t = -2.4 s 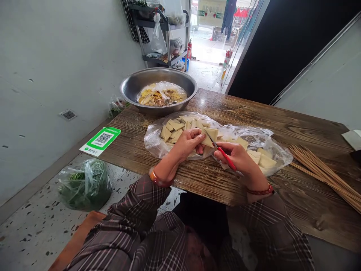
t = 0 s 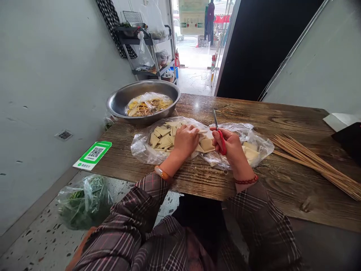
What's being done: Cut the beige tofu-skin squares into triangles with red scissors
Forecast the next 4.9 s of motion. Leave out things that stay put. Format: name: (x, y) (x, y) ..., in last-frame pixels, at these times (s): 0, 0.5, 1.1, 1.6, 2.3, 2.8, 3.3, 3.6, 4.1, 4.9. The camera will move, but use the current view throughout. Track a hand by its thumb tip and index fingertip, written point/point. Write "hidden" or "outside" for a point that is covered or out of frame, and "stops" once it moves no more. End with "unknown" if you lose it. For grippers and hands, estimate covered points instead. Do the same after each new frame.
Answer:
red-handled scissors: (220, 135) (214, 136) (209, 142) (207, 144) (203, 149) stops
beige tofu-skin square: (199, 134) (186, 130) (181, 128) (179, 125) (182, 128) (183, 129) (184, 129) (184, 130) (187, 133) (188, 136)
left hand: (197, 134)/(199, 135) (187, 128)/(185, 127) (185, 132)/(181, 129) (181, 130)/(179, 130) (185, 131)/(181, 131) (186, 132)/(182, 133) (186, 132)/(183, 134) (185, 134)/(183, 135) (191, 136)/(188, 137) (189, 136)/(189, 138)
right hand: (211, 131)/(208, 131) (205, 136)/(204, 135) (200, 143)/(199, 139) (197, 146)/(197, 141) (194, 152)/(193, 147) (194, 151)/(192, 148) (194, 150)/(192, 148) (194, 152)/(193, 148) (194, 152)/(192, 148) (193, 154)/(195, 152)

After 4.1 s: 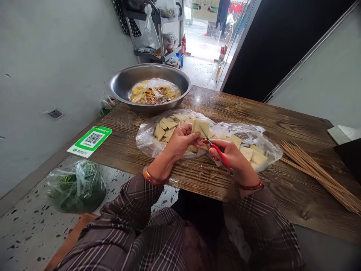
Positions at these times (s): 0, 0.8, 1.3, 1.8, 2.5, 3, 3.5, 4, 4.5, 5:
red-handled scissors: (215, 148) (213, 148) (213, 148) (213, 148) (236, 134) (247, 131) (248, 131) (246, 132) (222, 145) (218, 146)
beige tofu-skin square: (201, 129) (202, 133) (201, 133) (203, 138) (188, 122) hidden hidden hidden hidden hidden
beige tofu-skin piece: hidden hidden hidden hidden (217, 143) (217, 143) (221, 142) (219, 142) (197, 120) (198, 124)
left hand: (205, 133)/(200, 133) (204, 133)/(201, 134) (201, 129)/(199, 135) (206, 133)/(201, 141) (191, 126)/(190, 120) (210, 136)/(211, 128) (215, 148)/(214, 140) (215, 144)/(214, 142) (197, 122)/(192, 120) (198, 126)/(193, 124)
right hand: (207, 150)/(202, 145) (204, 152)/(204, 149) (204, 153)/(203, 150) (205, 150)/(206, 154) (229, 131)/(222, 129) (243, 125)/(233, 124) (245, 125)/(233, 125) (243, 128)/(230, 124) (215, 149)/(207, 144) (211, 150)/(204, 145)

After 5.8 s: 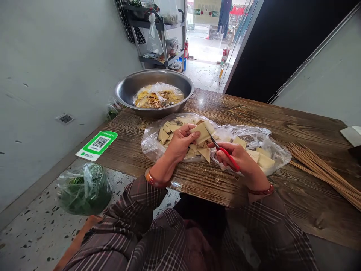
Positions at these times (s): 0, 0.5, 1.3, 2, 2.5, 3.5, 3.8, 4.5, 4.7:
right hand: (213, 152)/(208, 150) (213, 152)/(208, 151) (213, 149)/(209, 143) (210, 156)/(205, 149) (210, 156)/(205, 150) (209, 156)/(204, 150) stops

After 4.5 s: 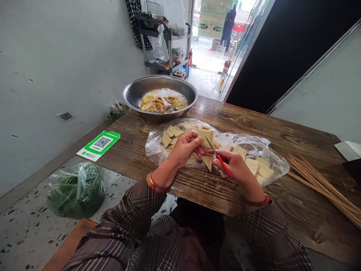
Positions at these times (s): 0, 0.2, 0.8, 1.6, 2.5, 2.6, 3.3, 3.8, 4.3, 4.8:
red-handled scissors: (218, 157) (218, 158) (218, 157) (223, 153) (235, 145) (235, 145) (233, 146) (232, 147) (221, 155) (220, 157)
beige tofu-skin square: hidden hidden hidden hidden hidden hidden (212, 144) (206, 135) (200, 130) (203, 132)
left hand: (206, 139)/(201, 140) (205, 136)/(202, 140) (209, 141)/(206, 145) (207, 138)/(202, 142) (200, 142)/(201, 139) (197, 140)/(199, 134) (206, 142)/(207, 143) (201, 138)/(201, 134) (197, 133)/(192, 127) (201, 135)/(197, 130)
right hand: (210, 162)/(206, 153) (209, 163)/(206, 155) (210, 161)/(210, 161) (215, 153)/(212, 150) (228, 144)/(224, 141) (228, 144)/(223, 141) (227, 144)/(222, 142) (223, 146)/(220, 143) (215, 158)/(210, 152) (212, 161)/(207, 156)

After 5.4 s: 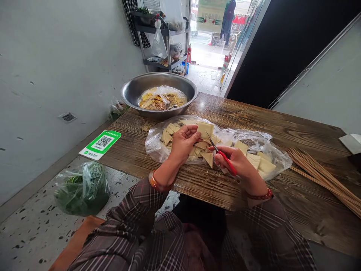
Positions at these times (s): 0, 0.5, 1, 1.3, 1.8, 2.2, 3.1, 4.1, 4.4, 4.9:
red-handled scissors: (219, 153) (219, 152) (220, 153) (220, 152) (218, 154) (218, 154) (219, 154) (269, 135) (286, 136) (286, 135)
beige tofu-skin square: (205, 130) (204, 131) (208, 134) (207, 135) (206, 136) (210, 141) (209, 143) (217, 142) hidden hidden
left hand: (204, 133)/(199, 129) (204, 133)/(199, 130) (208, 137)/(202, 134) (207, 137)/(202, 134) (206, 134)/(202, 137) (211, 139)/(207, 143) (212, 141)/(209, 146) (215, 149)/(218, 139) (234, 159)/(236, 153) (230, 154)/(232, 149)
right hand: (213, 156)/(207, 152) (212, 156)/(208, 153) (211, 155)/(208, 151) (211, 155)/(208, 151) (209, 158)/(208, 153) (209, 156)/(212, 151) (209, 157)/(212, 149) (275, 130)/(255, 124) (297, 128)/(272, 123) (295, 127)/(273, 126)

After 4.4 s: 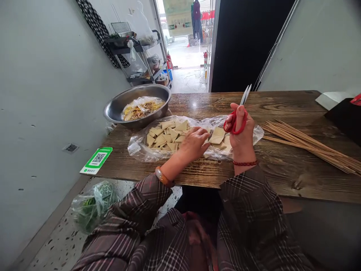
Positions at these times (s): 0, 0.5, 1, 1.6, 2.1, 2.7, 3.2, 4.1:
red-handled scissors: (239, 113) (237, 112) (239, 112) (240, 113) (244, 113) (248, 112) (240, 120) (223, 155)
beige tofu-skin strip: hidden hidden (205, 132) (204, 130) (209, 129) (220, 120) (214, 152) (189, 130)
left hand: (209, 144)/(211, 139) (207, 141)/(210, 137) (209, 146)/(201, 138) (202, 136)/(199, 136) (204, 132)/(203, 132) (216, 124)/(214, 127) (218, 147)/(215, 149) (188, 137)/(192, 129)
right hand: (240, 104)/(228, 105) (237, 104)/(228, 107) (239, 104)/(230, 108) (240, 105)/(232, 108) (242, 104)/(234, 107) (248, 103)/(237, 106) (239, 114)/(232, 116) (212, 161)/(213, 153)

